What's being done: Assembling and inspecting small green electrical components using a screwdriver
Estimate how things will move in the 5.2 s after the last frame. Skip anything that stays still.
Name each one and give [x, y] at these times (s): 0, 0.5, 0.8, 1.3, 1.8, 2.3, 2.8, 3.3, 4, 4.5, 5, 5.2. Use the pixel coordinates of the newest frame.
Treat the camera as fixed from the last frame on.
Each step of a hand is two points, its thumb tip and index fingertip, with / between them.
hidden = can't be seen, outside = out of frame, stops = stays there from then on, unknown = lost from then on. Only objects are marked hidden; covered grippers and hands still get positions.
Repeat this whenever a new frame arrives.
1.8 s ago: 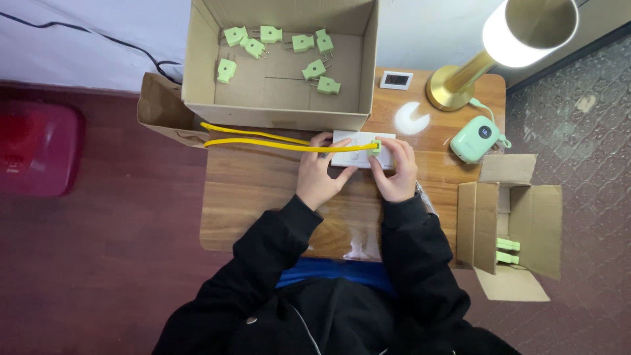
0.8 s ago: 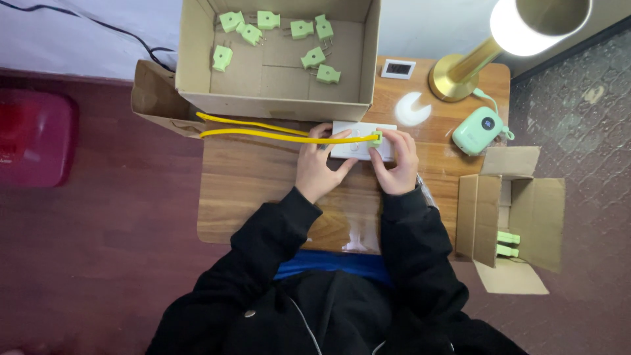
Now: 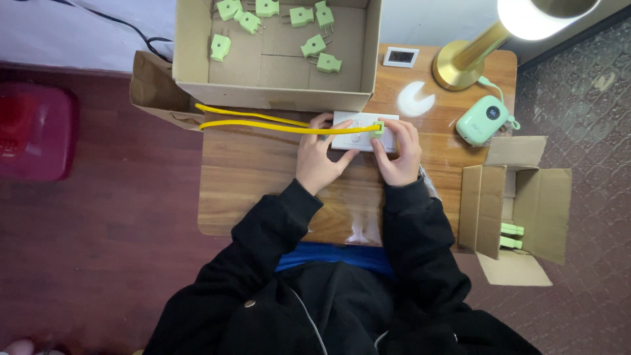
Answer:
left hand: [357, 151]/[350, 120] [357, 153]/[351, 121] [358, 152]/[351, 121] [358, 153]/[351, 121] [358, 152]/[351, 121] [358, 152]/[351, 121] [357, 152]/[355, 122] [357, 151]/[358, 130] [355, 150]/[362, 135] [358, 152]/[358, 124] [357, 151]/[348, 117] [358, 151]/[349, 118]

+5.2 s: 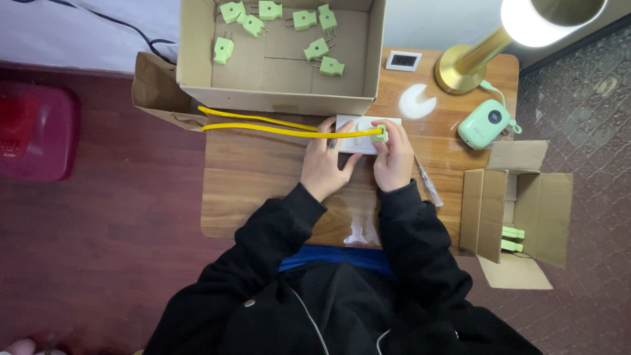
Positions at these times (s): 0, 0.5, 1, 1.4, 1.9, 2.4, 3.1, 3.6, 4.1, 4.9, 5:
green plug with yellow cable: [380, 133] [381, 138] [367, 186] [357, 196] [358, 189] stops
clear-handled screwdriver: [423, 174] [423, 174] [423, 174] [423, 174] [426, 177] [418, 195] [390, 195] [376, 191] [372, 190] stops
left hand: [360, 154]/[351, 121] [363, 157]/[353, 124] [361, 215]/[363, 207] [354, 203]/[356, 191] [361, 196]/[357, 183] stops
right hand: [377, 136]/[374, 122] [380, 141]/[380, 125] [366, 194]/[367, 176] [366, 201]/[367, 179] [426, 187]/[437, 187] [418, 194]/[428, 194] [380, 189]/[391, 187] [365, 180]/[385, 186] [364, 180]/[372, 184] [358, 195]/[369, 188] [373, 185]/[367, 187]

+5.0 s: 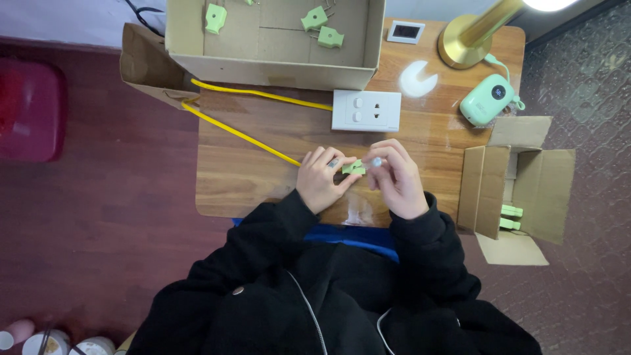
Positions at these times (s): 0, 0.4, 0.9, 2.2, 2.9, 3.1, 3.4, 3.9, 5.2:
clear-handled screwdriver: [369, 165] [369, 168] [373, 168] [372, 167] [374, 163] [374, 169] [373, 164] [373, 166] [440, 162]
right hand: [373, 161]/[367, 163] [359, 172]/[368, 163] [361, 173]/[376, 162] [369, 170]/[367, 163] [385, 161]/[370, 144] [367, 174]/[382, 157] [383, 165]/[371, 154] [369, 166]/[374, 159] [433, 165]/[452, 159]

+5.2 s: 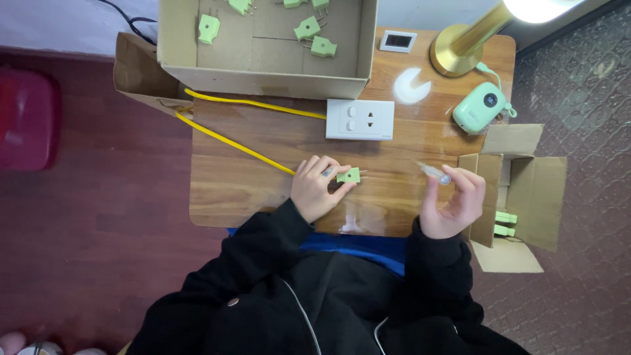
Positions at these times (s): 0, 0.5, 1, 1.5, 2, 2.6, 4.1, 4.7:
clear-handled screwdriver: [433, 173] [420, 150] stops
green plug cover: hidden hidden hidden hidden hidden [353, 181] [378, 161] [380, 160]
left hand: [354, 183]/[347, 170] [354, 183]/[350, 169] [349, 185]/[350, 167] [351, 189]/[350, 173] [347, 194]/[348, 169] [337, 182]/[333, 183] stops
right hand: [427, 174]/[445, 168] [423, 175]/[429, 167] [400, 179]/[396, 169] [377, 187]/[374, 177] [354, 191]/[355, 176] [355, 191]/[354, 174] [381, 168]/[378, 161] [365, 178]/[365, 179]

